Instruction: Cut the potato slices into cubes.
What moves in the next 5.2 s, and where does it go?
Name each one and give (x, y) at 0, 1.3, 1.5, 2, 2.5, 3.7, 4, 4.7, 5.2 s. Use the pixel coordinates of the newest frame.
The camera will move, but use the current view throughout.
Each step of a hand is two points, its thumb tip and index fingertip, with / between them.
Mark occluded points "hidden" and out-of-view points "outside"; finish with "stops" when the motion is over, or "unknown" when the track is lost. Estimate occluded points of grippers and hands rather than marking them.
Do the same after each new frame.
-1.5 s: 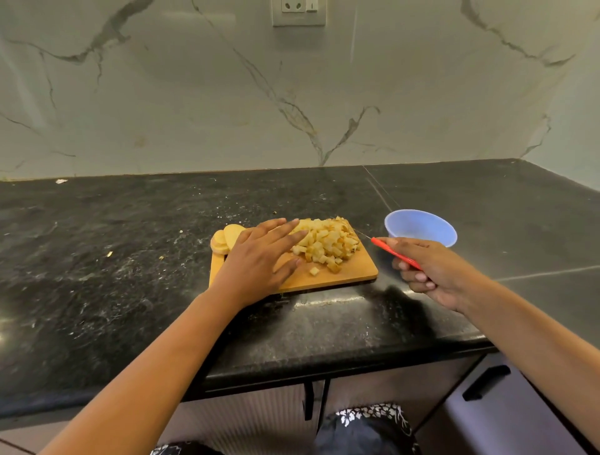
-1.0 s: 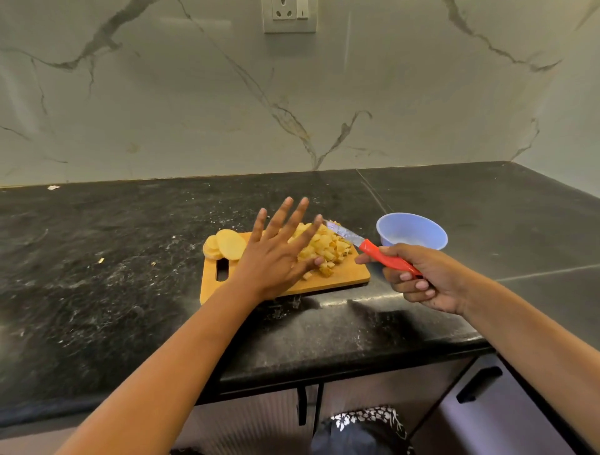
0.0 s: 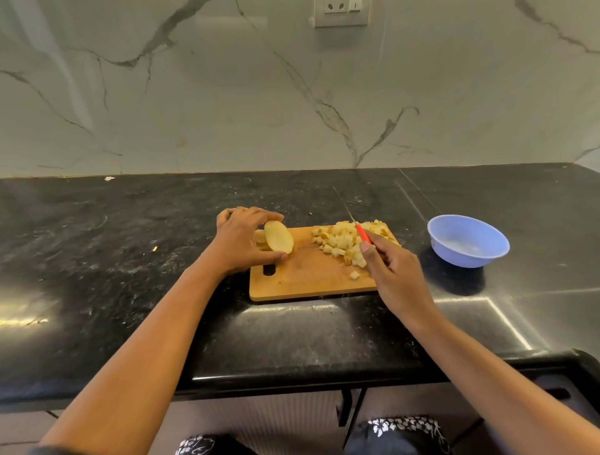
red-handled knife: (361, 232) (332, 259) (329, 257) (323, 265) (339, 266) (358, 288) (318, 259) (327, 291) (327, 269)
large potato slice: (277, 237) (302, 257) stops
left hand: (289, 253)/(282, 214) (306, 269)/(307, 250) (305, 270)/(305, 251) (305, 270)/(303, 252) (303, 272)/(300, 254) (298, 273)/(295, 264) (297, 273)/(294, 263) (297, 273)/(295, 267) (290, 279)/(293, 262)
right hand: (361, 240)/(357, 221) (337, 262)/(326, 242) (333, 258)/(321, 239) (332, 268)/(316, 243) (344, 264)/(326, 237) (365, 282)/(341, 263) (322, 251)/(307, 234) (333, 295)/(319, 264) (335, 264)/(314, 240)

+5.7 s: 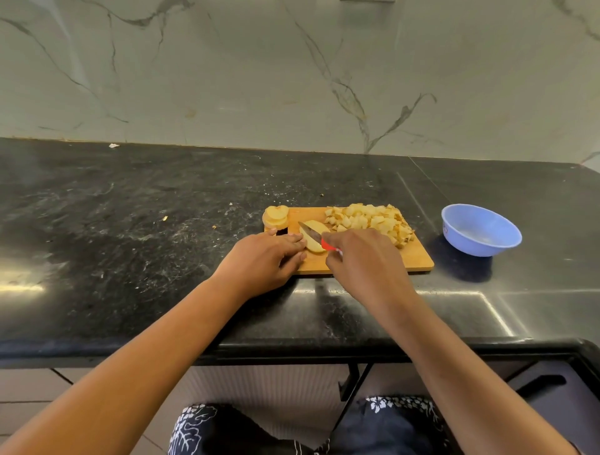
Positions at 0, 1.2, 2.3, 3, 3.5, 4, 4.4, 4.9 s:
red-handled knife: (327, 244) (372, 270) (368, 243) (373, 243) (371, 245) (360, 263) stops
left hand: (303, 254)/(306, 243) (295, 245)/(297, 231) (302, 224)/(301, 234) (311, 248)/(337, 229) (314, 249)/(317, 227) (313, 251)/(304, 219) (314, 248)/(305, 226) (310, 250)/(298, 216)
right hand: (328, 238)/(316, 221) (380, 280)/(366, 254) (371, 256)/(370, 229) (375, 256)/(374, 226) (372, 260)/(372, 230) (361, 265)/(354, 239) (360, 265)/(354, 238) (361, 259)/(354, 232)

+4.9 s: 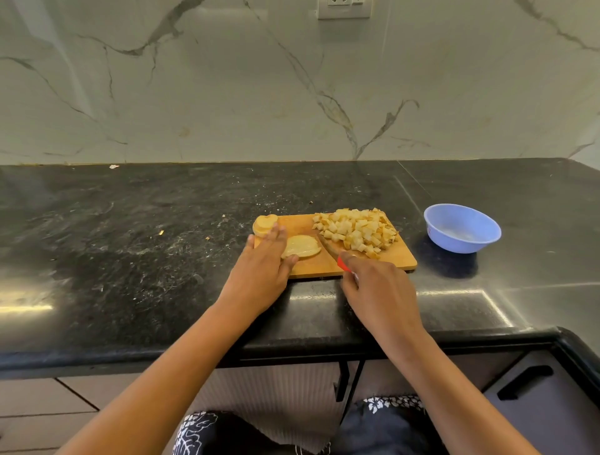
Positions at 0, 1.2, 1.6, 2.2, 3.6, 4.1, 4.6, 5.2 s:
red-handled knife: (341, 263) (331, 257) (330, 264) (337, 253) (331, 245) (313, 258) (316, 271) (328, 249)
left hand: (296, 255)/(285, 224) (306, 245)/(307, 225) (305, 247)/(305, 229) (301, 251)/(299, 235) (297, 252)/(291, 232) (295, 251)/(294, 236) (296, 251)/(293, 235) (302, 250)/(298, 234)
right hand: (343, 261)/(336, 236) (333, 257)/(322, 230) (332, 270)/(324, 236) (342, 254)/(331, 228) (336, 250)/(331, 219) (315, 257)/(308, 228) (319, 281)/(314, 242) (330, 256)/(326, 225)

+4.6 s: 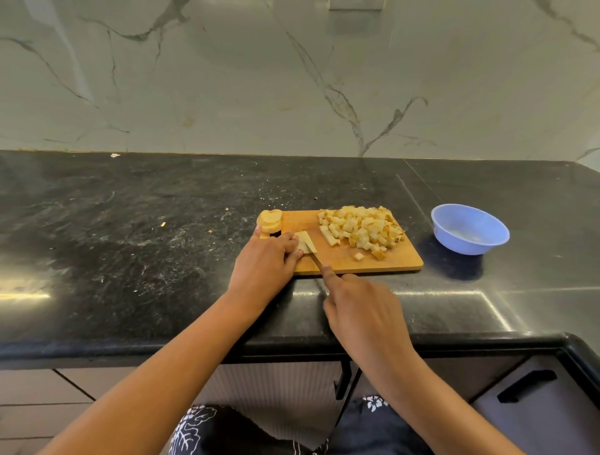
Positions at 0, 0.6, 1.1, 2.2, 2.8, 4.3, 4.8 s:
red-handled knife: (322, 268) (334, 247) (332, 263) (323, 250) (322, 255) (310, 250) (317, 250)
left hand: (302, 247)/(298, 231) (307, 247)/(303, 230) (290, 248)/(283, 229) (321, 262)/(289, 226) (306, 243)/(307, 224) (300, 239)/(297, 230) (300, 237)/(297, 231)
right hand: (325, 279)/(321, 239) (336, 254)/(333, 222) (334, 264)/(331, 232) (320, 261)/(323, 227) (322, 254)/(320, 222) (309, 257)/(308, 225) (320, 264)/(315, 226)

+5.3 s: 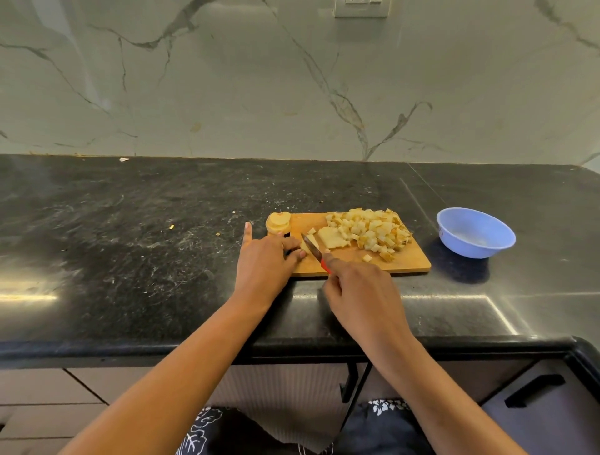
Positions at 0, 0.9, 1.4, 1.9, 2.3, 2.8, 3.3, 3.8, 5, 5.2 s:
red-handled knife: (323, 262) (337, 255) (377, 234) (400, 238) (398, 236) (354, 267) (368, 241) (362, 262) (373, 255) (401, 262)
large potato slice: (310, 244) (333, 239) (333, 239) (333, 239) (333, 239) (333, 239) hidden hidden hidden hidden
left hand: (302, 240)/(299, 236) (307, 236)/(308, 233) (325, 225)/(327, 215) (349, 232)/(360, 226) (329, 210)/(339, 204) (306, 238)/(306, 213) (324, 239)/(318, 219) (296, 226)/(301, 206) (318, 238)/(318, 229) (340, 261)/(343, 236)
right hand: (325, 263)/(318, 231) (346, 269)/(334, 232) (403, 271)/(385, 240) (429, 268)/(400, 236) (419, 264)/(405, 234) (380, 309)/(359, 268) (377, 255)/(366, 224) (378, 299)/(359, 266) (393, 284)/(377, 255) (424, 278)/(401, 258)

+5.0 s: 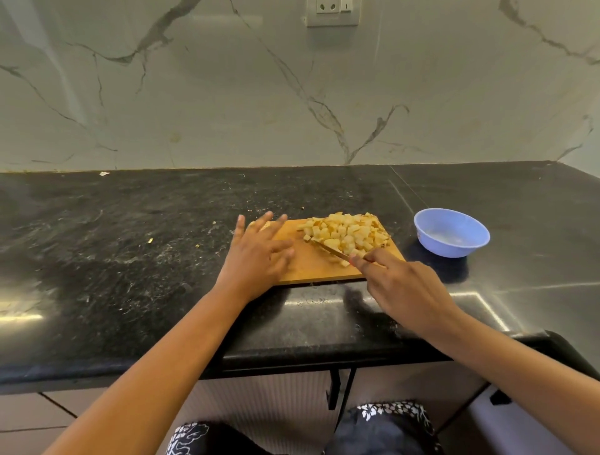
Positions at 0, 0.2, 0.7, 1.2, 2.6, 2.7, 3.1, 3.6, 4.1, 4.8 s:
red-handled knife: (351, 260) (376, 266) (387, 258) (395, 236) (418, 220) (418, 220) (414, 226) (416, 227) (397, 225) (326, 231)
left hand: (295, 245)/(297, 236) (316, 268)/(321, 242) (311, 257)/(315, 236) (359, 236)/(363, 213) (331, 182)/(333, 186) (344, 181)/(343, 197) (349, 183)/(357, 204) (364, 209)/(371, 198) (293, 217)/(298, 202) (262, 232)/(263, 213)
right hand: (371, 288)/(354, 260) (398, 281)/(377, 262) (408, 268)/(384, 253) (408, 239)/(392, 229) (430, 220)/(437, 237) (428, 221)/(437, 236) (424, 224)/(410, 221) (429, 226)/(415, 221) (403, 227)/(395, 212) (332, 239)/(329, 218)

